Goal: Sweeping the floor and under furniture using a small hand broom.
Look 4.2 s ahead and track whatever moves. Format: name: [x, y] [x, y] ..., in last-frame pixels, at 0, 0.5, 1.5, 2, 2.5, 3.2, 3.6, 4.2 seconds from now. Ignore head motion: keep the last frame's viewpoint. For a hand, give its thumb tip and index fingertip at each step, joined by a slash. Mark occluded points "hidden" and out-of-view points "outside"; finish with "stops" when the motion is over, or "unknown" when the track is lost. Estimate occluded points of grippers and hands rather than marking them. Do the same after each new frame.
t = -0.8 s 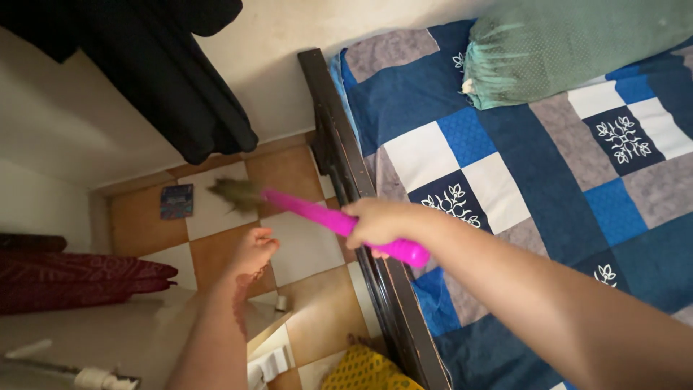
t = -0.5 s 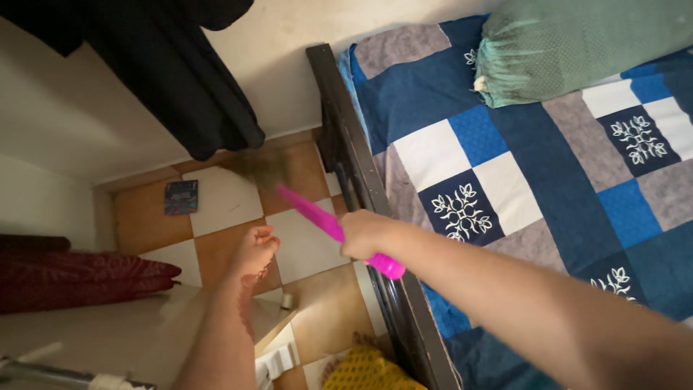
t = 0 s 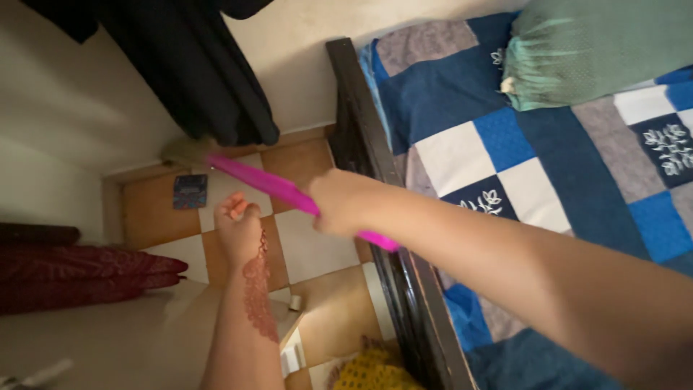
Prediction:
grass hand broom with pink handle: [260, 180] [241, 203] [233, 199] [260, 215] [282, 201] [315, 227] [316, 193] [364, 223]
small dark blue packet: [189, 192] [189, 192] [189, 192] [189, 192] [238, 234] [282, 273] [302, 274] [315, 272]
left hand: [254, 206]/[240, 197] [236, 218]/[224, 209] [236, 213]/[227, 204] [252, 207]/[245, 198] [262, 209]/[255, 199] [275, 212]/[272, 203] [281, 203]/[283, 194] [297, 160]/[301, 153]
right hand: [322, 225]/[318, 212] [310, 207]/[302, 205] [298, 190]/[270, 194] [318, 208]/[307, 209] [379, 170]/[348, 168] [395, 201]/[384, 194] [398, 176]/[394, 170] [426, 193]/[425, 181]

